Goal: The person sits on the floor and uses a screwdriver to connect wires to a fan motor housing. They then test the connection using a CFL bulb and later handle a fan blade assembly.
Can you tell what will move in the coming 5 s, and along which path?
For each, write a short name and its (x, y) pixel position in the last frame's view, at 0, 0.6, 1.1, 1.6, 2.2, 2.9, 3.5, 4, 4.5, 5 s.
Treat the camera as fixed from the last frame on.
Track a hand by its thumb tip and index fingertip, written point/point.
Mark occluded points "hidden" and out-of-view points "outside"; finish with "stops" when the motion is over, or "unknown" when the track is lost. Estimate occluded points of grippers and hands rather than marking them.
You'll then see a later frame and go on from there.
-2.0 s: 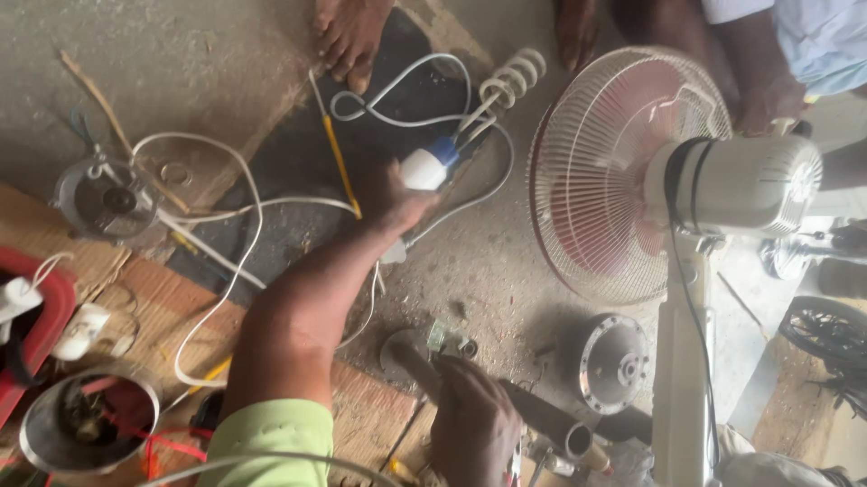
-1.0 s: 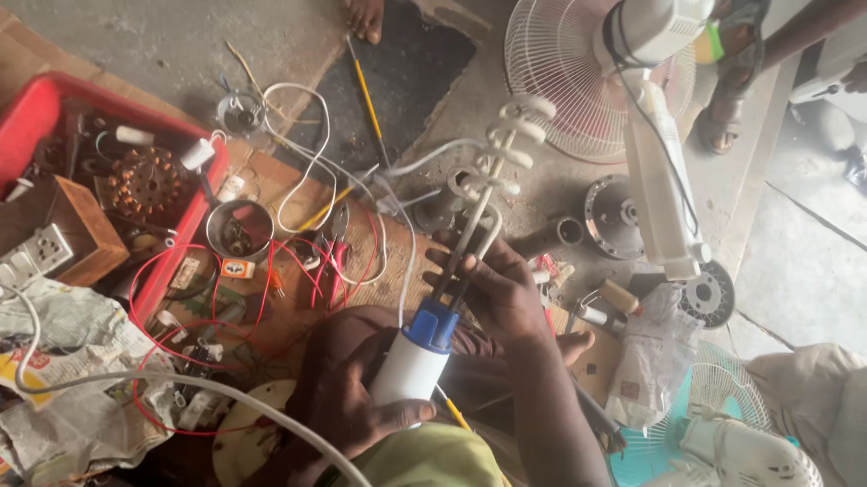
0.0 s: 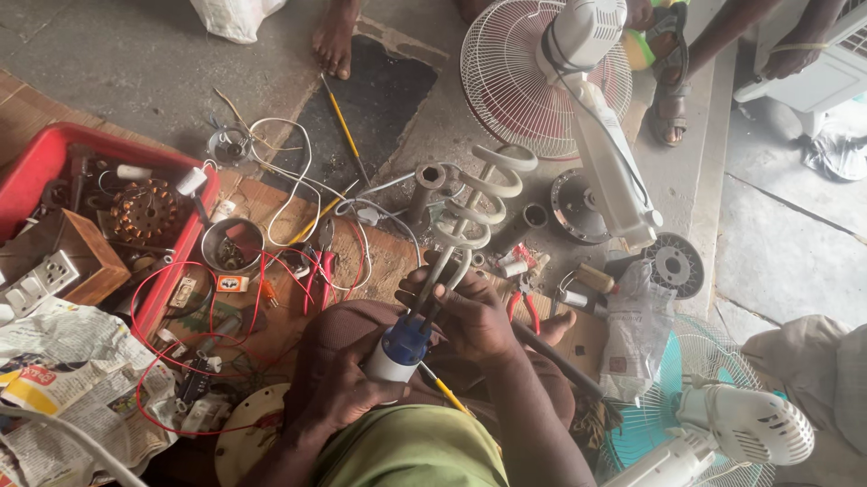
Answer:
immersion heater coil with blue and white handle: (447, 264) (429, 266) (444, 286) (443, 289) (447, 296) (446, 313) (449, 312) (445, 312) (441, 280) (452, 260)
left hand: (405, 393)/(411, 344) (404, 408)/(412, 352) (395, 426)/(406, 363) (398, 420)/(403, 359) (394, 439)/(395, 373) (368, 486)/(395, 434) (363, 463)/(391, 417) (361, 455)/(387, 407) (395, 445)/(405, 394) (432, 416)/(429, 367)
right hand: (441, 289)/(430, 260) (421, 299)/(410, 265) (519, 206)/(511, 174) (507, 200)/(507, 177) (506, 201)/(501, 173) (522, 246)/(522, 203) (534, 253)/(557, 223) (537, 248)/(548, 217) (526, 226)/(505, 186) (491, 235)/(463, 201)

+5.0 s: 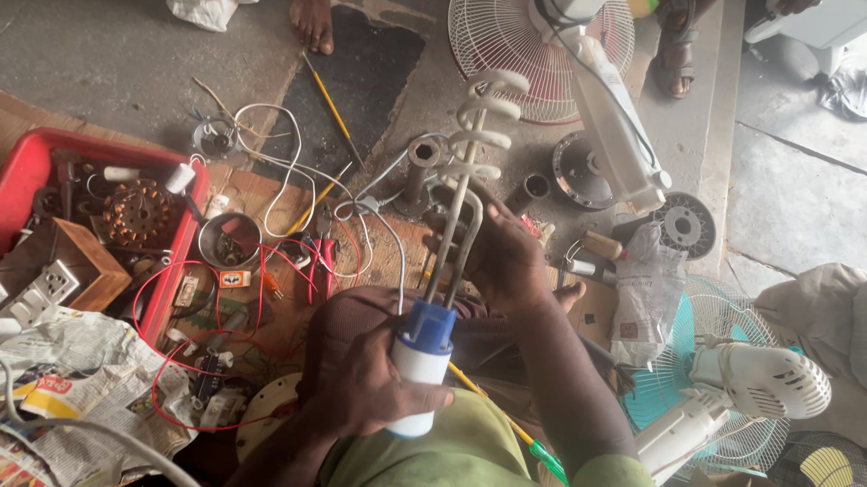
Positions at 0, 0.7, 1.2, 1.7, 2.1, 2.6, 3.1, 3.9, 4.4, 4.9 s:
immersion heater coil with blue and white handle: (454, 241) (435, 231) (426, 230) (409, 251) (405, 259) (398, 263) (396, 264) (387, 262) (386, 262) (385, 270)
left hand: (445, 400)/(438, 351) (420, 393)/(431, 342) (402, 394)/(428, 348) (396, 283)/(363, 214) (379, 195)/(369, 146) (344, 189)/(351, 153) (340, 195)/(344, 161) (378, 183)/(345, 151) (378, 181)/(352, 151) (359, 192)/(354, 162)
right hand: (492, 212)/(461, 178) (453, 238)/(442, 185) (433, 258)/(448, 190) (414, 287)/(435, 223) (408, 299)/(430, 231) (407, 297)/(420, 252) (404, 303)/(406, 274) (387, 288)/(380, 261) (390, 290)/(381, 262) (400, 268)/(380, 274)

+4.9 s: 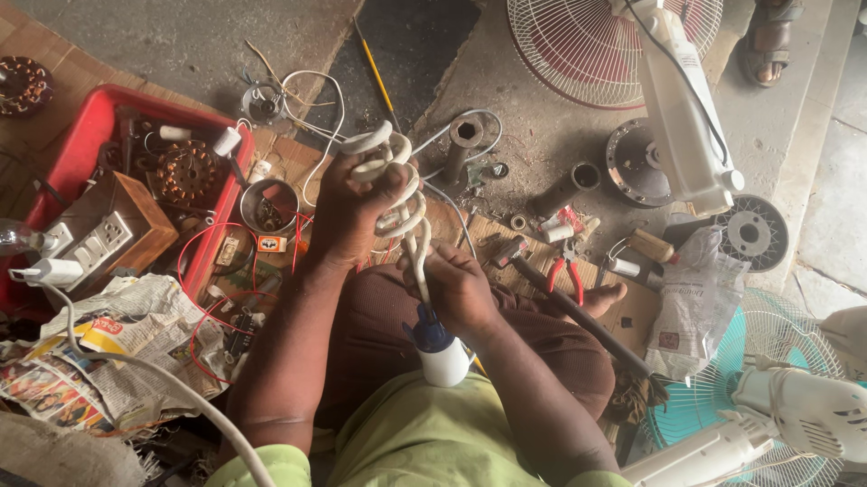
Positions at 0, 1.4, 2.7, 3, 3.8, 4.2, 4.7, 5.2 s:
immersion heater coil with blue and white handle: (415, 250) (407, 179) (395, 175) (395, 172) (346, 93) (280, 28) outside outside
left hand: (393, 167)/(392, 135) (331, 78)/(316, 84) (325, 84)/(305, 89) (322, 77)/(302, 82) (164, 22)/(179, 21) outside (373, 203)/(360, 193) (428, 287)/(421, 280)
right hand: (430, 249)/(409, 253) (435, 190)/(437, 172) (366, 226)/(377, 154) (366, 224)/(376, 161) (466, 155)/(491, 96) (350, 128)/(379, 43) (562, 8)/outside outside

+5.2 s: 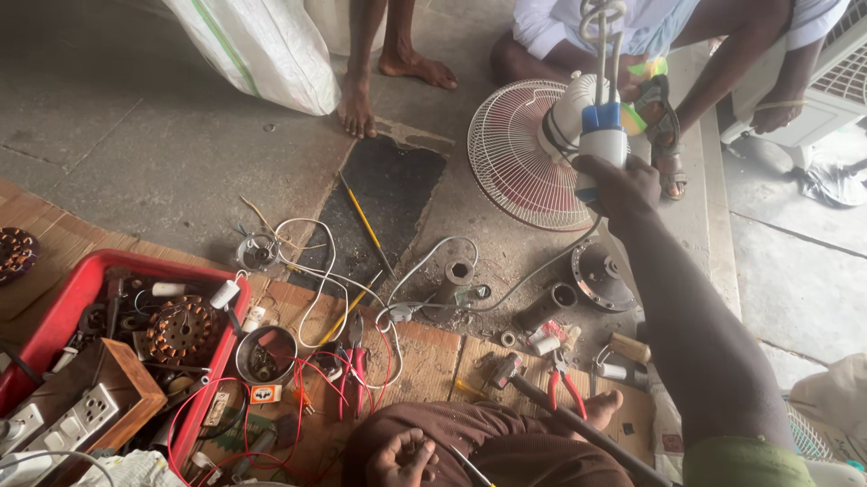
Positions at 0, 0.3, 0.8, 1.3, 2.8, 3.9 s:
left hand: (438, 430)/(429, 421) (433, 427)/(426, 422) (433, 428)/(425, 424) (430, 426)/(423, 421) (430, 439)/(427, 431) (358, 458)/(350, 461)
right hand: (581, 161)/(596, 160) (577, 160)/(599, 162) (588, 159)/(613, 165) (590, 159)/(612, 161) (514, 184)/(511, 164) (623, 383)/(617, 379)

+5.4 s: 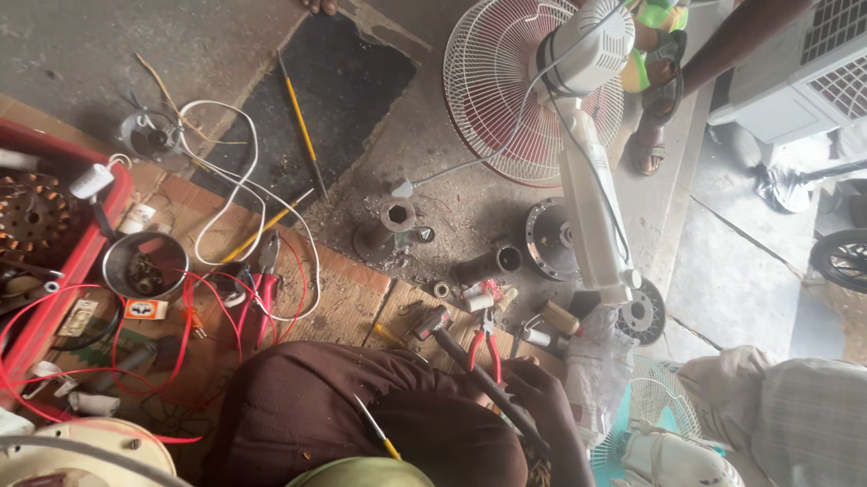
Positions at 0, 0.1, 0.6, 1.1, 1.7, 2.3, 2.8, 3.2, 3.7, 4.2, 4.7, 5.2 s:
cream round fan motor housing: hidden (87, 459) (325, 398) (357, 354) (348, 344) (343, 343) (346, 344) (342, 312) (348, 271) (353, 276) stops
long yellow screwdriver with green handle: (393, 450) (393, 450) (393, 450) (393, 450) (393, 450) (393, 450) (393, 450) (393, 450) (393, 450) (393, 450) (393, 450) (417, 430)
right hand: (509, 374)/(504, 363) (482, 369)/(478, 355) (356, 434)/(347, 386) (381, 368)/(354, 356) (372, 331)/(341, 331) (373, 331)/(348, 329) (381, 332)/(353, 333) (378, 315)/(352, 312) (373, 293)/(375, 283) (442, 340)/(440, 331) (399, 459)/(395, 451) (425, 439)/(424, 418)

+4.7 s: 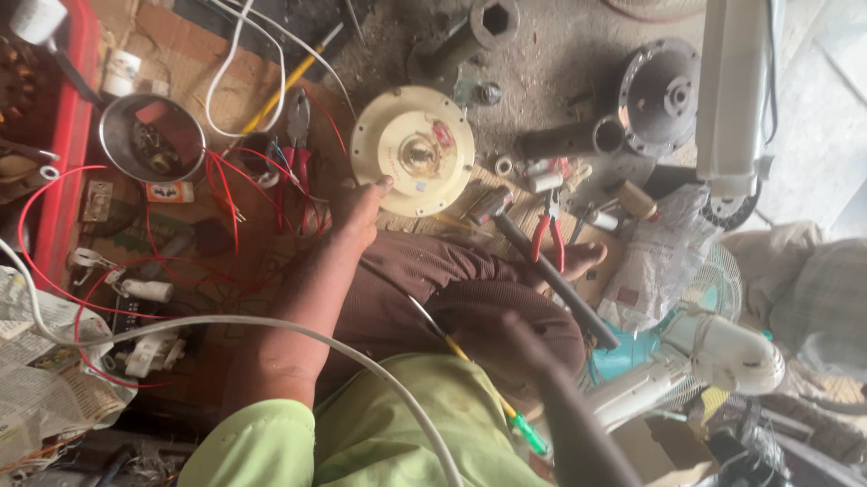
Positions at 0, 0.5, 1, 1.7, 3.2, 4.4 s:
cream round fan motor housing: (412, 150) (412, 149) (411, 150) (404, 162) (408, 164) (396, 169)
long yellow screwdriver with green handle: (478, 375) (494, 329) (590, 282) (610, 239) (595, 197) (598, 204)
left hand: (393, 169)/(379, 164) (382, 162)/(367, 157) (389, 188)/(375, 166) (382, 201)/(379, 179) (395, 165)/(380, 158) (365, 156)/(345, 134)
right hand: (462, 338)/(456, 328) (487, 320)/(484, 299) (601, 345)/(609, 318) (663, 230)/(727, 222) (699, 132)/(687, 130) (548, 183)/(576, 163)

